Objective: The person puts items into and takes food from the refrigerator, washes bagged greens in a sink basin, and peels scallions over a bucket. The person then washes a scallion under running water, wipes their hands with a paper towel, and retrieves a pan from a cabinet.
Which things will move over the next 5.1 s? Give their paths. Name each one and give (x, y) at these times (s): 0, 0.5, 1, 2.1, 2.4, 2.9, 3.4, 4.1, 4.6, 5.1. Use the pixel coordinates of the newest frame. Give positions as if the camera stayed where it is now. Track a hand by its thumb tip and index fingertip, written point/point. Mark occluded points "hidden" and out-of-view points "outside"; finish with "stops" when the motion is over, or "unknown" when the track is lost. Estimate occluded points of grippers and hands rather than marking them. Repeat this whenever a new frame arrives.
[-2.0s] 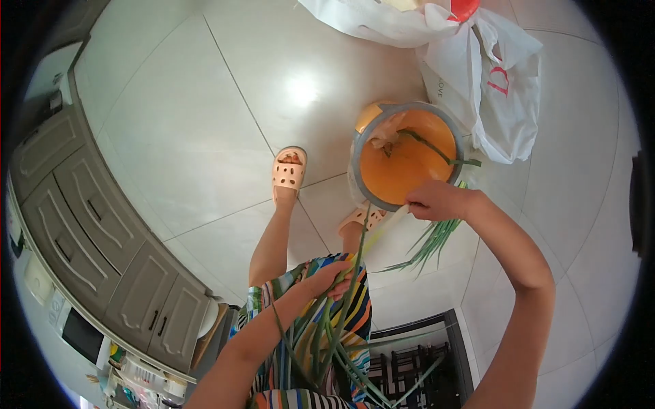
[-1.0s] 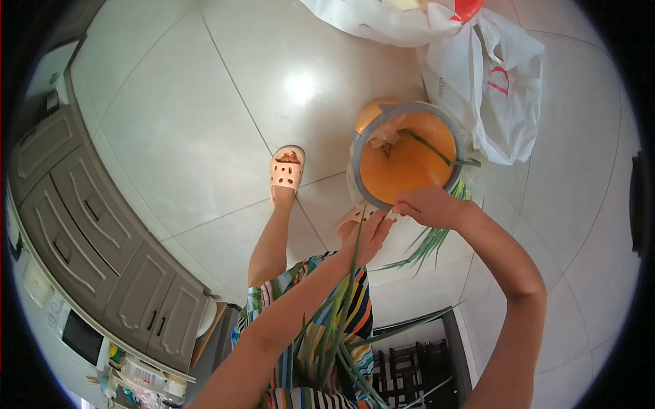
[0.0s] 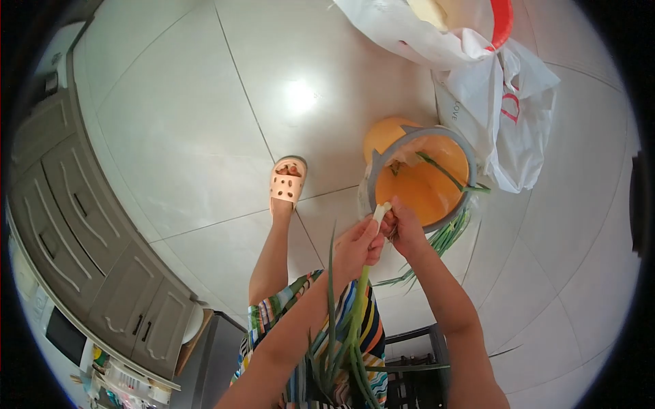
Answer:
large scallion: (360, 291) (315, 291) (278, 251) (281, 254) (292, 259) (348, 279) (365, 282) (375, 278) (371, 279) (373, 285)
bent green scallion leaf: (450, 176) (450, 176) (450, 176) (450, 176) (450, 176) (450, 176) (450, 176) (450, 176) (450, 176) (443, 163)
small scallion scrap: hidden hidden hidden (320, 135) (317, 141) (412, 166) (386, 159) hidden hidden hidden
left hand: (375, 222)/(386, 228) (303, 214)/(310, 221) (265, 216)/(267, 221) (268, 224)/(272, 226) (273, 220)/(275, 223) (336, 222)/(336, 226) (356, 229)/(356, 235) (366, 226)/(366, 232) (363, 229)/(364, 235) (368, 234)/(368, 239)
right hand: (398, 198)/(391, 213) (422, 197)/(432, 179) (331, 86)/(355, 77) (320, 138)/(323, 130) (314, 144)/(315, 142) (411, 168)/(413, 167) (390, 159)/(389, 156) (383, 157)/(379, 159) (386, 155)/(387, 158) (396, 168)/(396, 164)

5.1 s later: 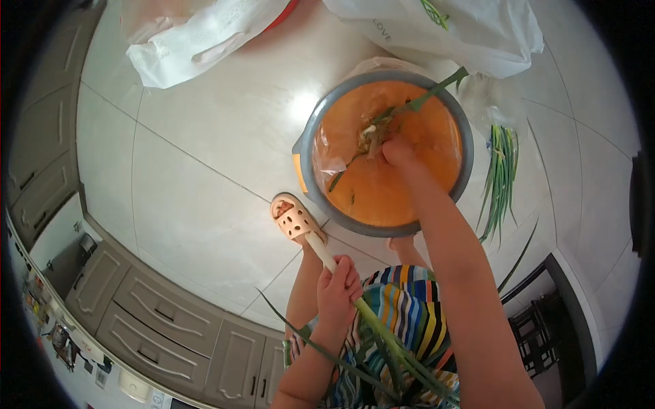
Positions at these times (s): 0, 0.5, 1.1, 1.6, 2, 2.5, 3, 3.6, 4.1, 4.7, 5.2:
large scallion: (370, 317) (374, 367) hidden hidden hidden hidden hidden hidden hidden hidden hidden
left hand: (344, 260)/(347, 265) (322, 308)/(341, 303) unknown
right hand: (379, 143)/(381, 136) (414, 226)/(413, 205) unknown

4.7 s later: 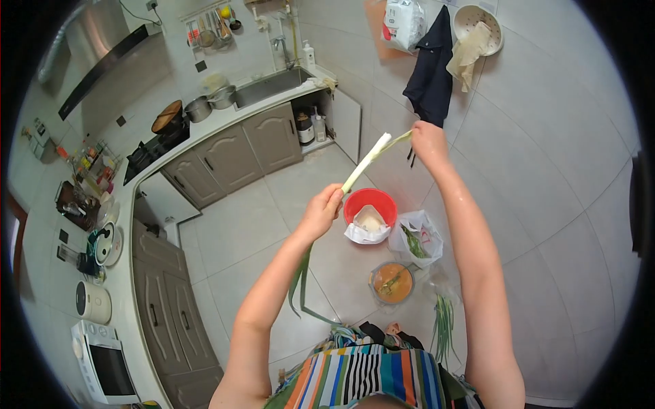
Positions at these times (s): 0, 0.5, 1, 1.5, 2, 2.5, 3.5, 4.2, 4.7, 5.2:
large scallion: (333, 202) (312, 224) (295, 268) (283, 307) (289, 312) (269, 310) (222, 256) (206, 268) (221, 274) (256, 268)
scallion outer leaf with pale sheath: (422, 133) (481, 176) (416, 251) (387, 277) stops
bunch of scallion leaf tips: hidden hidden hidden hidden hidden hidden (406, 274) (371, 269) (413, 257) (390, 255)
bent green scallion leaf: (400, 264) (400, 264) (400, 264) (400, 264) (398, 268) (388, 277) hidden hidden hidden hidden
left hand: (342, 191)/(348, 194) (323, 207)/(329, 208) (279, 245)/(277, 239) (260, 282)/(255, 278) (263, 284)/(262, 279) (237, 285)/(239, 279) (151, 229)/(156, 228) (171, 267)/(169, 263) (176, 258)/(181, 257) (220, 247)/(224, 246)
right hand: (417, 130)/(413, 130) (485, 153)/(479, 149) (421, 242)/(420, 241) (387, 280)/(388, 279) (395, 272)/(394, 274) (390, 291)/(392, 292) (369, 270)/(362, 275) (401, 233)/(392, 239) (431, 244)/(426, 246) (405, 276)/(407, 278)

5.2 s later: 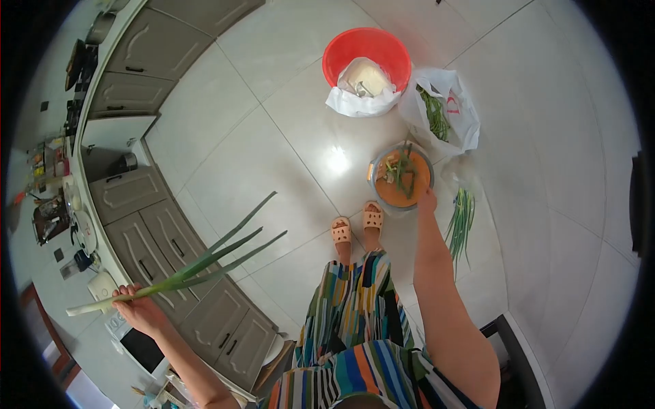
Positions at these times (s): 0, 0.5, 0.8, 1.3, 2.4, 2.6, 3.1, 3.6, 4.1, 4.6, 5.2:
large scallion: (169, 284) (138, 272) (80, 277) hidden hidden hidden hidden hidden hidden hidden hidden
left hand: (113, 304)/(117, 294) (90, 292)/(92, 281) (59, 288)/(58, 277) unknown
right hand: (422, 187)/(424, 187) (424, 194)/(427, 190) (448, 224)/(452, 228) (461, 132)/(455, 137) unknown

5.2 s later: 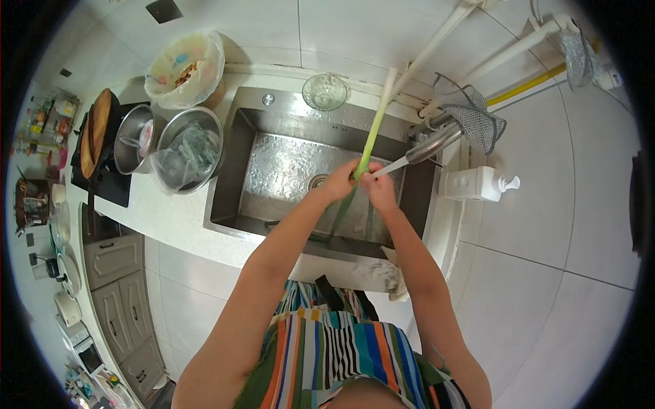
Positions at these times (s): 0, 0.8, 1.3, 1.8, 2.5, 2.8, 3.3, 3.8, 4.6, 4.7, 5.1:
large scallion: (360, 171) (372, 167) (358, 176) (391, 206) (423, 213) (370, 181) (317, 195) (332, 197) (381, 193) (391, 200) (415, 218)
left hand: (360, 180)/(365, 166) (366, 171)/(366, 169) (354, 185)/(360, 186) (374, 185)/(379, 187) (255, 145)/(262, 147) (338, 191)/(335, 163) (344, 194)/(336, 185) (372, 179)/(367, 176) (372, 174)/(377, 174) (358, 169)/(363, 171) (286, 142)/(296, 145)
right hand: (364, 174)/(365, 170) (364, 178)/(364, 165) (366, 166)/(365, 164) (391, 202)/(389, 210) (468, 213)/(452, 229) (379, 168)/(376, 173) (363, 162)/(358, 167) (384, 166)/(374, 168) (390, 190)/(386, 192) (410, 200)/(404, 203) (459, 217)/(446, 224)

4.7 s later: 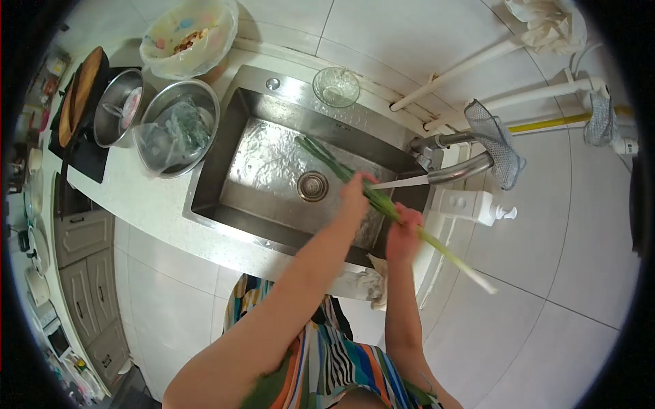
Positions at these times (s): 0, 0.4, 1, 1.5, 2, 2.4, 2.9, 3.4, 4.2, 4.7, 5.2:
large scallion: (394, 214) (419, 236) (365, 187) (355, 184) (359, 186) (393, 223) (408, 224) (304, 208) (331, 186) (150, 142) (169, 134)
metal faucet handle: (425, 160) (425, 160) (425, 160) (425, 160) (425, 160) (425, 160) (425, 160) (425, 160) (428, 172) (434, 184) hidden
left hand: (361, 175)/(365, 178) (285, 133)/(296, 139) (328, 190)/(328, 171) (337, 194)/(337, 182) (354, 178)/(356, 184) (330, 167)/(332, 167) (327, 170)/(326, 152) (302, 215)/(302, 203) (355, 163)/(346, 158) (99, 121)/(113, 116) (140, 159)/(144, 151)
right hand: (418, 219)/(410, 220) (466, 244)/(452, 249) (385, 166)/(381, 172) (362, 180)/(360, 176) (372, 183)/(367, 182) (412, 220)/(402, 219) (418, 222)/(410, 221) (388, 167)/(382, 166) (425, 183)/(428, 175) (241, 182)/(243, 133) (279, 157)/(276, 140)

